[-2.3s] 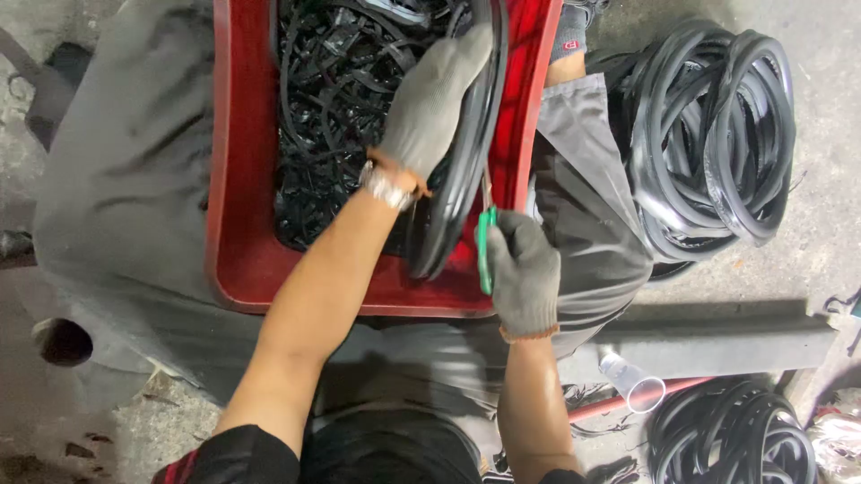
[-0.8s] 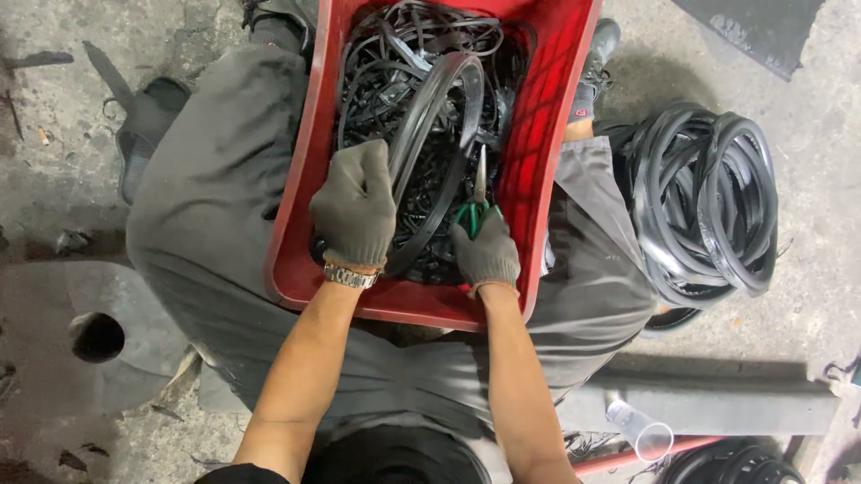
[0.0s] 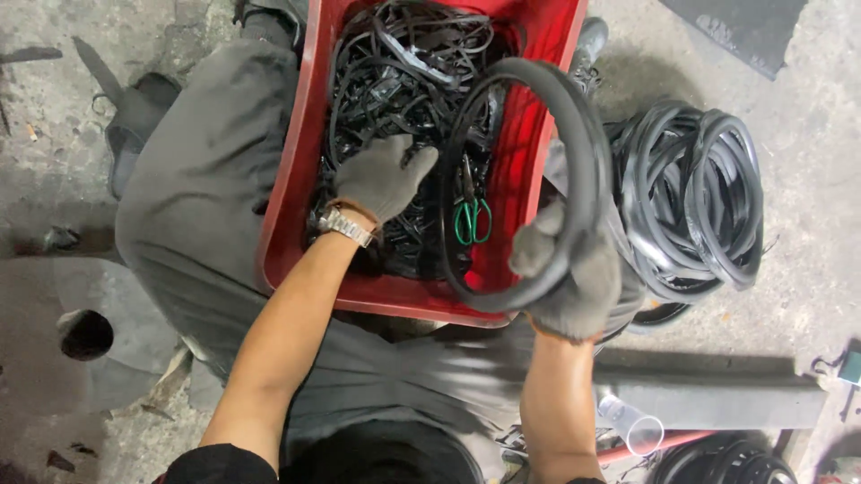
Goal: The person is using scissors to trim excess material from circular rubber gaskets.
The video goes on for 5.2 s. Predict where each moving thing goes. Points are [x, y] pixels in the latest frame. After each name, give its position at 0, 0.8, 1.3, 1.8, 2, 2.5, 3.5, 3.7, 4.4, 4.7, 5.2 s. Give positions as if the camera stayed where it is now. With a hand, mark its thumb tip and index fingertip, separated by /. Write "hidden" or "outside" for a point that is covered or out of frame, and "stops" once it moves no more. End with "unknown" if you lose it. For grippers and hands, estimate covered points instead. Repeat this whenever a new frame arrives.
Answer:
green-handled scissors: [470, 204] [470, 204] [470, 204] [470, 204] [470, 204] [470, 204] [499, 239] [502, 242] [522, 261] [559, 263] [583, 260]
black rubber ring gasket: [522, 186] [529, 158] [570, 146] [558, 121] [506, 141] [483, 159] [420, 157] [443, 154] [471, 159] [492, 154] [479, 196]
left hand: [431, 151]/[403, 140] [381, 140]/[375, 112] [439, 128]/[394, 87] [373, 112]/[397, 163] [252, 167]/[322, 212] [278, 165]/[333, 214] [394, 142]/[446, 132] [431, 137]/[471, 120] [451, 94]/[491, 66] [479, 116]/[524, 109] [443, 197]/[474, 170]
right hand: [596, 245]/[547, 229] [663, 245]/[627, 215] [645, 222]/[628, 194] [668, 194]/[613, 165] [692, 251]/[619, 266] [592, 216]/[542, 274] [479, 211]/[504, 207] [487, 243]/[513, 225] [502, 294]/[516, 275] [528, 292]/[543, 276] [546, 287]/[570, 271]

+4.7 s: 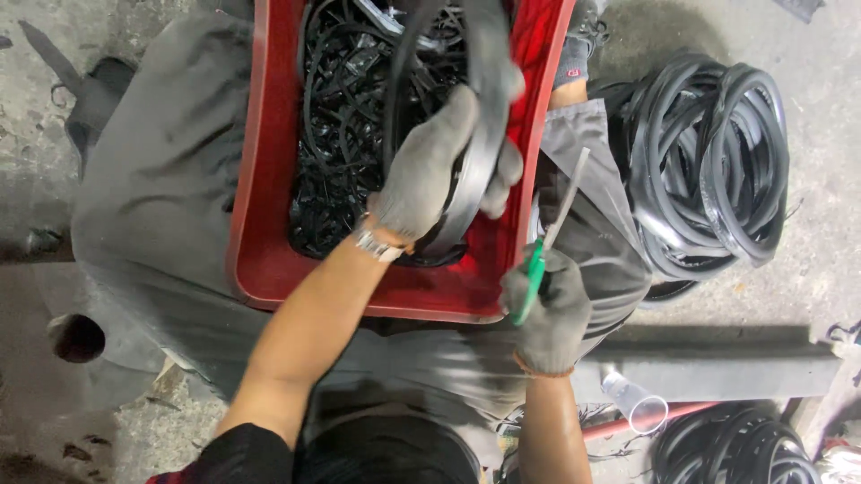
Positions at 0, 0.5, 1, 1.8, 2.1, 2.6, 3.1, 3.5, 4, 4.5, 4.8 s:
green-handled scissors: [546, 245] [571, 247] [466, 239] [480, 273] [485, 271] [468, 270] [467, 258] [479, 255] [472, 278] stops
black rubber ring gasket: [460, 128] [444, 181] [437, 174] [434, 135] [440, 133] [446, 137] [447, 134] [449, 138] stops
left hand: [437, 83]/[499, 66] [402, 184]/[437, 150] [432, 205]/[430, 163] [417, 126]/[451, 127] [421, 134]/[458, 128] [426, 135]/[467, 134] [430, 135]/[465, 130] [430, 141]/[467, 143] [423, 132]/[468, 134] stops
right hand: [514, 275]/[531, 256] [532, 271]/[559, 253] [445, 273]/[464, 247] [477, 299]/[489, 278] [485, 294]/[497, 274] [464, 297]/[485, 273] [455, 281]/[484, 262] [472, 278]/[495, 260] [469, 304]/[485, 283] stops

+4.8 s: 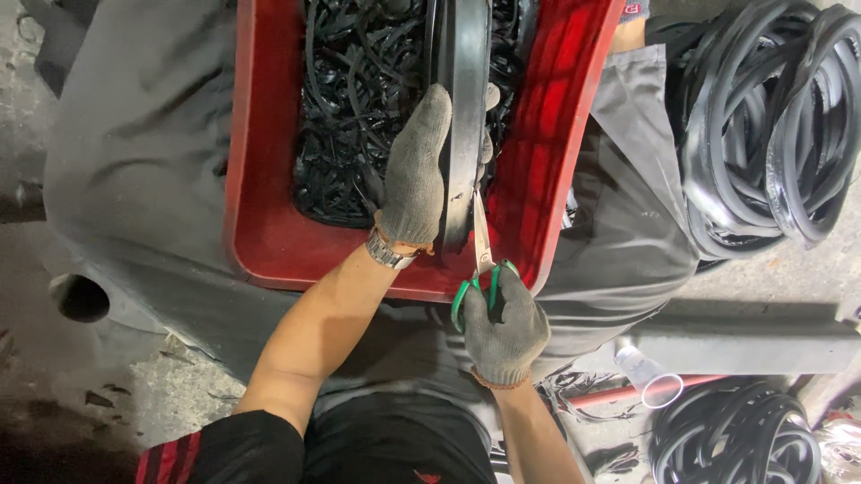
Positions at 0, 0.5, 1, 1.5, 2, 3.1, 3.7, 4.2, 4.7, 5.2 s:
green-handled scissors: [483, 262] [482, 260] [480, 262] [477, 253] [479, 243] [475, 243] [481, 235] [498, 219] [481, 266] [473, 250]
left hand: [433, 96]/[486, 93] [433, 95]/[486, 92] [432, 95]/[487, 94] [433, 97]/[482, 92] [437, 98]/[481, 93] [437, 100]/[486, 94] [444, 102]/[488, 101] [458, 108]/[500, 105] [438, 65]/[501, 75] [434, 57]/[499, 60]
right hand: [474, 287]/[502, 266] [475, 286]/[501, 265] [474, 287]/[494, 265] [466, 277]/[497, 257] [467, 267]/[496, 246] [461, 265]/[494, 244] [468, 262]/[500, 239] [484, 246]/[514, 227] [473, 294]/[496, 267] [460, 276]/[490, 252]

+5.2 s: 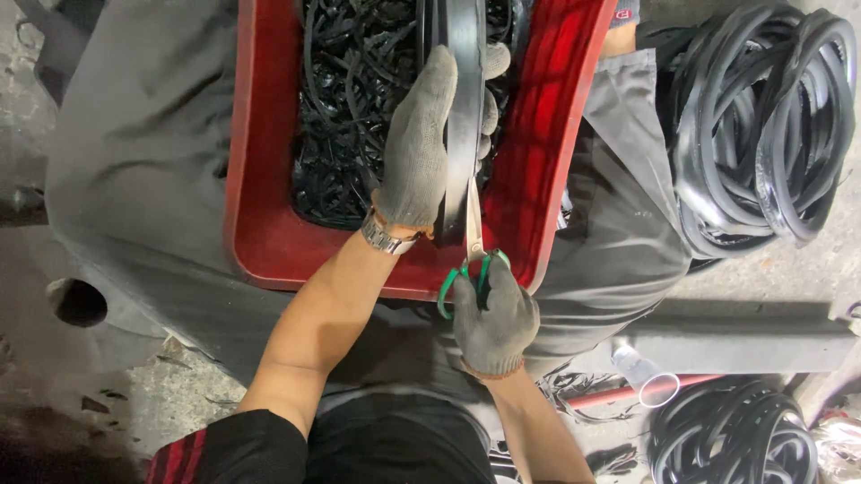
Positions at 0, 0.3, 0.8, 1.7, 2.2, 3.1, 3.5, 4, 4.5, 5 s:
green-handled scissors: [474, 250] [476, 244] [477, 241] [477, 232] [481, 228] [487, 227] [478, 237] [481, 228] stops
left hand: [438, 60]/[500, 62] [435, 63]/[494, 66] [440, 71]/[491, 71] [439, 75]/[492, 82] [446, 81]/[494, 84] [444, 74]/[497, 86] [432, 64]/[495, 73] [440, 77]/[491, 82] [440, 78]/[489, 86] [427, 57]/[491, 77]
right hand: [461, 276]/[490, 252] [463, 268]/[495, 247] [461, 267]/[494, 244] [461, 259]/[498, 232] [466, 254]/[500, 231] [475, 253]/[502, 235] [465, 263]/[497, 240] [465, 255]/[498, 231] [466, 251]/[500, 227] [469, 255]/[497, 233]

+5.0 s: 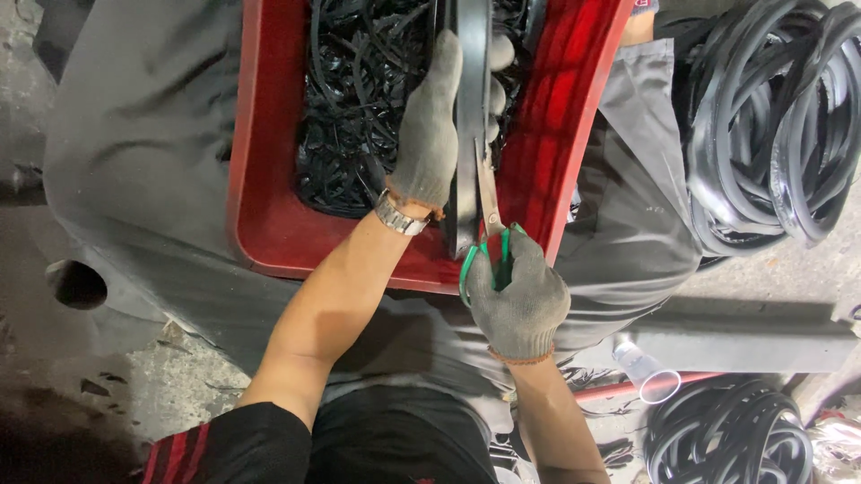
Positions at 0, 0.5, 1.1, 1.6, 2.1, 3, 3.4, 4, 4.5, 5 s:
green-handled scissors: [491, 222] [488, 224] [494, 211] [501, 203] [507, 193] [517, 239] [504, 243] [502, 234] [503, 230] [504, 220]
black rubber ring gasket: [468, 108] [477, 103] [482, 106] [485, 105] [487, 104] [493, 110] [507, 91] stops
left hand: [447, 45]/[510, 67] [458, 56]/[507, 49] [465, 63]/[508, 49] [469, 72]/[509, 57] [473, 73]/[510, 56] outside/[526, 14] [492, 23]/[546, 16] [486, 39]/[537, 36] [491, 46]/[542, 44] [488, 44]/[541, 45]
right hand: [479, 250]/[509, 229] [471, 253]/[504, 226] [476, 240]/[513, 216] [483, 230]/[518, 212] [490, 223]/[516, 214] [514, 266]/[532, 246] [494, 269]/[518, 250] [485, 260]/[520, 241] [485, 255]/[521, 236] [484, 245]/[521, 226]

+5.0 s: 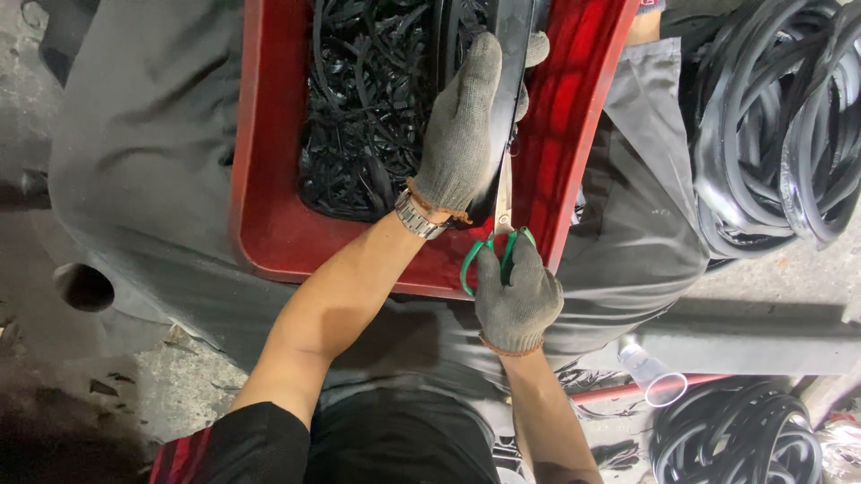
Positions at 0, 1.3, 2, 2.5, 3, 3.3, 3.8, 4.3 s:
green-handled scissors: [503, 225] [511, 205] [509, 193] [519, 180] [527, 165] [542, 150] [552, 131] [559, 110]
left hand: [482, 48]/[538, 48] [487, 51]/[537, 61] [481, 60]/[526, 60] [491, 72]/[526, 70] [490, 74]/[535, 69] [506, 86]/[538, 86] [506, 88]/[525, 82] [500, 86]/[537, 87]
right hand: [482, 249]/[520, 231] [495, 230]/[522, 217] [495, 219]/[520, 206] [504, 206]/[525, 200] [514, 195]/[539, 187] [529, 180]/[555, 179] [541, 162]/[567, 164] [551, 144]/[578, 141]

